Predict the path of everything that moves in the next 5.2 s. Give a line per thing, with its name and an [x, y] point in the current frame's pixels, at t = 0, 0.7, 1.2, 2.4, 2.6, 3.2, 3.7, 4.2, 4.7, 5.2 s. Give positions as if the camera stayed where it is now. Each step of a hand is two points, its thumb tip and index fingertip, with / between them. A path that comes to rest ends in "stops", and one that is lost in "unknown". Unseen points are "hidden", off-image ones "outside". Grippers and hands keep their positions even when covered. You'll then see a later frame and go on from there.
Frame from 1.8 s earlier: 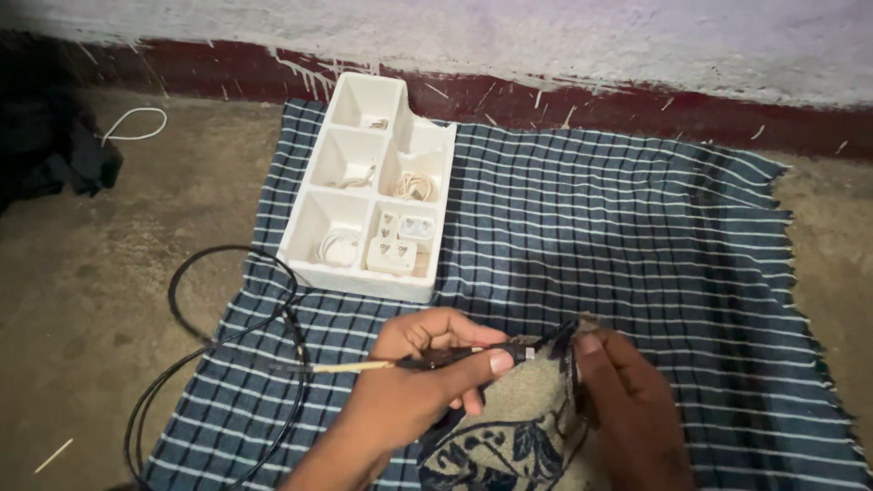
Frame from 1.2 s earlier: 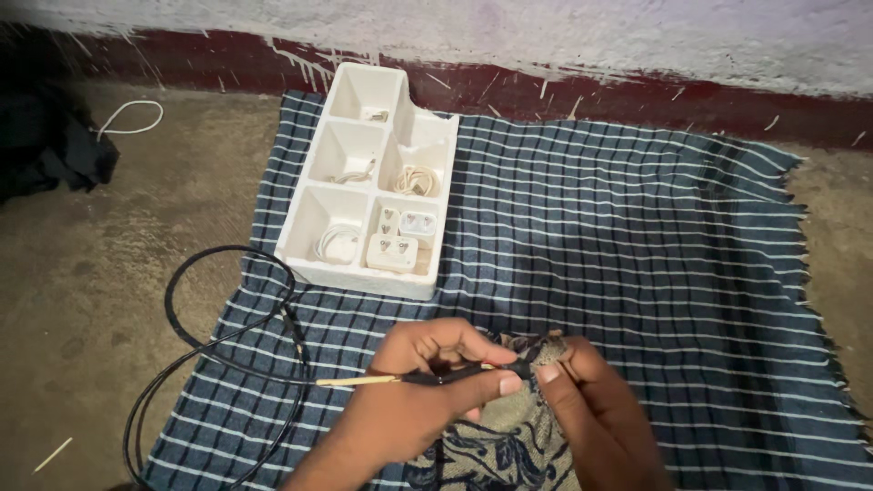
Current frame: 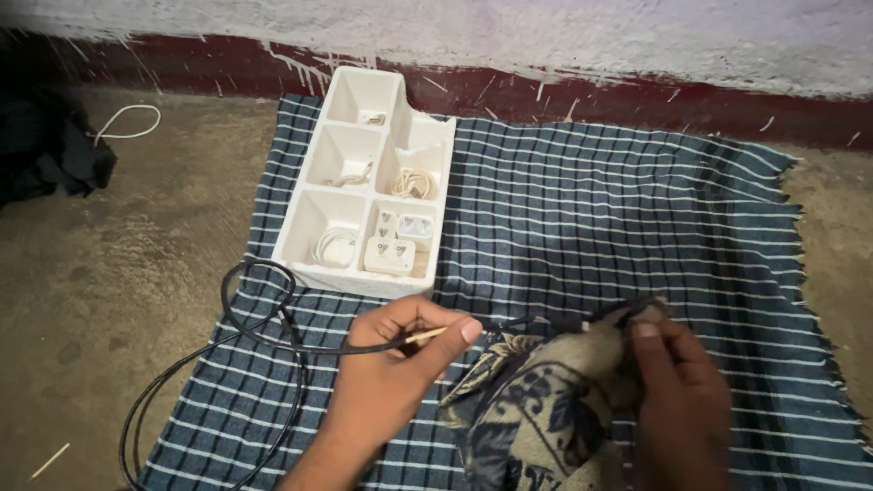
black cable: [276, 311] [287, 310] [307, 319] [297, 307] [299, 304] [299, 305] [304, 307] stops
beige and navy floral cloth: [543, 406] [545, 410] [555, 409] [539, 397] [530, 423] [508, 435] [522, 444] [524, 437] [523, 448] [528, 455]
left hand: [472, 331]/[468, 336] [495, 386]/[475, 402] [508, 378]/[484, 397] [453, 306]/[522, 317] [500, 345]/[532, 346] [501, 358]/[494, 370] [526, 376]/[521, 385] [518, 374]/[517, 384] [523, 376]/[518, 388] [534, 402]/[536, 409]
right hand: [645, 332]/[630, 324] [635, 338]/[627, 325] [630, 332]/[628, 317] [453, 444]/[468, 420] [488, 430]/[496, 408] [525, 390]/[521, 378] [549, 390]/[536, 379] [567, 394]/[545, 366] [551, 373]/[530, 383] [547, 410]/[532, 376]

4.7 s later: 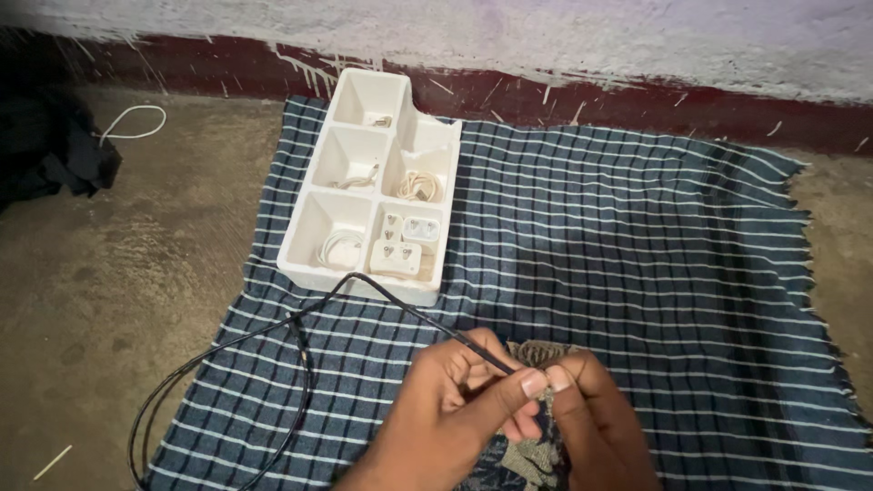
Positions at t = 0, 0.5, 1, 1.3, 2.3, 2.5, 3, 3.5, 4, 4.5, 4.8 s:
beige and navy floral cloth: [529, 450] [534, 457] [529, 443] [522, 443] [527, 448] [544, 449] [542, 440] [537, 439] [522, 440] [517, 430] [521, 432]
left hand: [531, 378]/[526, 390] [542, 405]/[544, 412] [524, 375]/[519, 387] [520, 364]/[511, 379] [524, 361]/[516, 382] [538, 385]/[536, 395] [538, 394]/[529, 397] [532, 383]/[521, 404] [517, 357]/[500, 386] [503, 344]/[492, 376] [498, 343]/[487, 371]
right hand: [558, 375]/[536, 385] [553, 412]/[538, 378] [557, 396]/[542, 370] [550, 389]/[527, 388] [545, 388]/[521, 393] [559, 376]/[532, 387] [572, 385]/[545, 376] [564, 377]/[538, 371] [533, 393]/[507, 402] [549, 383]/[514, 381] [568, 361]/[522, 366]

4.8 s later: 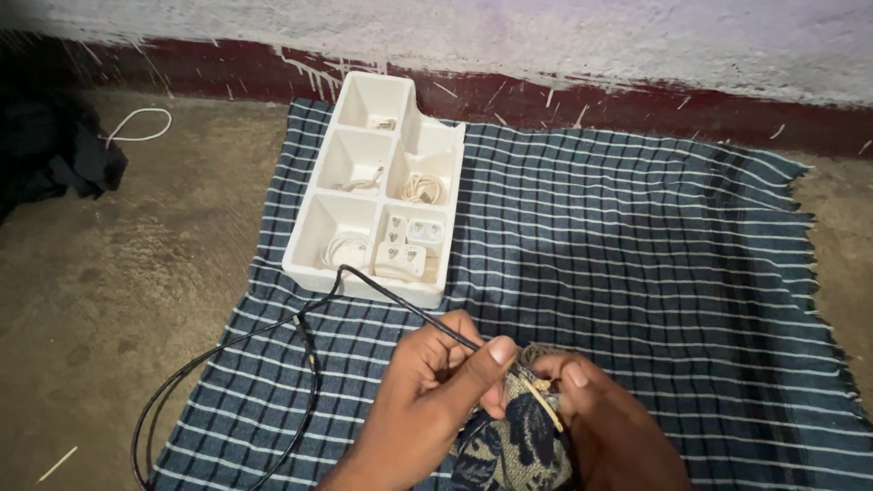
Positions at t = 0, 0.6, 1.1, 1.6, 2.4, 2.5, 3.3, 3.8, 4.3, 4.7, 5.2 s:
beige and navy floral cloth: [524, 436] [543, 448] [544, 445] [553, 449] [552, 449] [550, 449] [552, 447] [541, 444] [534, 443] [552, 445] [549, 447]
left hand: [500, 347]/[489, 376] [546, 395]/[533, 411] [545, 394]/[539, 411] [549, 407]/[541, 416] [546, 401]/[536, 415] [557, 408]/[551, 418] [563, 402]/[561, 403] [545, 390]/[533, 396] [539, 384]/[503, 410] [540, 394]/[537, 406] [540, 397]/[535, 410]
right hand: [571, 365]/[525, 370] [566, 380]/[540, 401] [585, 384]/[552, 372] [569, 371]/[546, 387] [567, 382]/[543, 391] [571, 380]/[544, 388] [574, 380]/[541, 379] [564, 382]/[553, 392] [562, 412]/[546, 394] [581, 418]/[560, 380] [562, 417]/[542, 387]

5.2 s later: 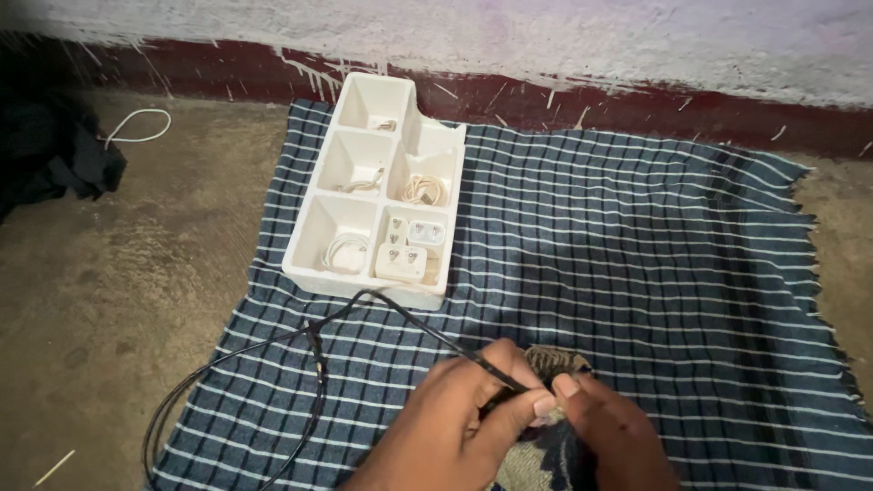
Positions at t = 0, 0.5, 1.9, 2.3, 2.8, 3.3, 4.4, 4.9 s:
beige and navy floral cloth: [550, 449] [530, 447] [531, 446] [528, 444] [545, 443] [548, 444] [539, 441] [542, 447]
left hand: [542, 399]/[537, 412] [534, 382]/[504, 410] [537, 387]/[526, 400] [528, 378]/[503, 407] [539, 382]/[527, 395] [542, 392]/[534, 401] [537, 385]/[522, 395] [534, 395]/[520, 409]
right hand: [562, 419]/[543, 389] [560, 393]/[543, 396] [550, 401]/[546, 376] [557, 393]/[541, 397] [557, 425]/[555, 380] [560, 425]/[549, 384] [565, 376]/[532, 393] [561, 386]/[530, 395]

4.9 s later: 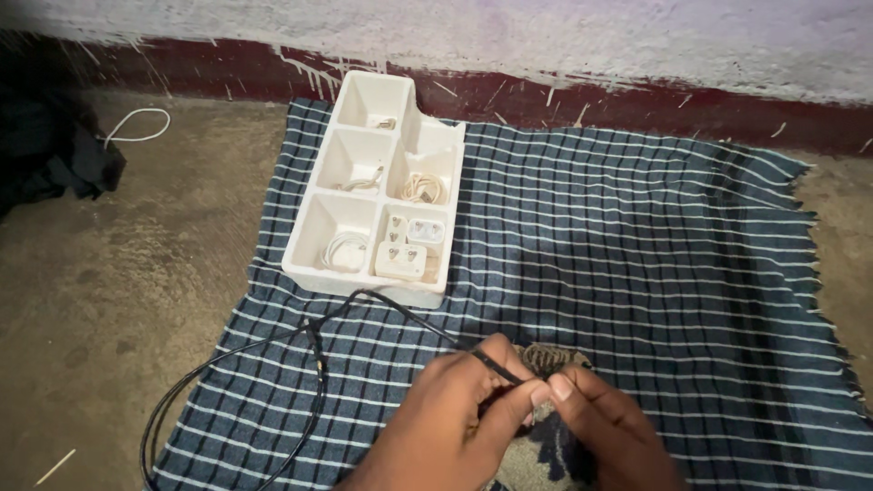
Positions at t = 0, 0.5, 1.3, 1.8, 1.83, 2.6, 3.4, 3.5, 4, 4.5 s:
beige and navy floral cloth: [543, 447] [550, 439] [531, 445] [543, 449] [543, 449] [534, 436] [533, 427] [527, 427] [520, 426] [520, 431]
left hand: [535, 395]/[520, 410] [532, 390]/[517, 408] [533, 388]/[517, 405] [537, 403]/[532, 409] [536, 404]/[530, 409] [520, 373]/[508, 391] [477, 326]/[482, 354] [474, 321]/[479, 344] [511, 352]/[511, 343] [507, 349]/[505, 374]
right hand: [562, 386]/[530, 395] [584, 376]/[551, 382] [548, 397]/[545, 414] [552, 382]/[536, 406] [552, 382]/[535, 404] [554, 371]/[543, 370] [604, 343]/[594, 331] [594, 352]/[578, 344] [556, 377]/[547, 346] [587, 355]/[570, 343]

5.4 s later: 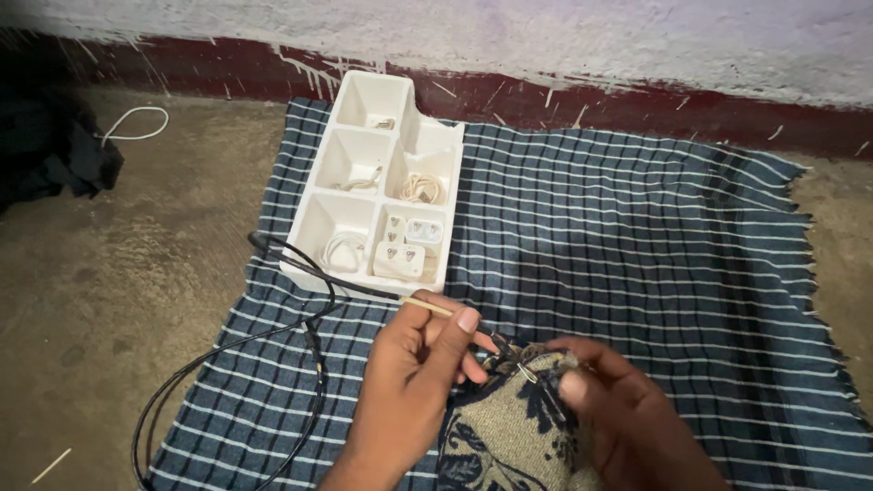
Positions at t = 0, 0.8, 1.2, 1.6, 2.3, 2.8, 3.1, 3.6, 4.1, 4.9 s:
beige and navy floral cloth: [511, 426] [525, 439] [532, 428] [528, 438] [552, 417] [534, 415] [525, 411] [527, 402] [516, 430] [526, 440]
left hand: [471, 318]/[477, 328] [530, 399]/[506, 415] [515, 381]/[498, 406] [524, 391]/[516, 375] [515, 367]/[501, 429] [547, 455]/[533, 472] [544, 464]/[524, 481] [547, 469]/[520, 484] [505, 360]/[510, 373] [531, 400]/[533, 389]
right hand: [563, 377]/[542, 356] [557, 386]/[565, 372] [591, 351]/[574, 358] [559, 380]/[562, 367] [618, 349]/[613, 342] [531, 405]/[532, 369] [536, 408]/[543, 375] [555, 391]/[560, 368] [566, 364]/[558, 358] [554, 383]/[542, 385]

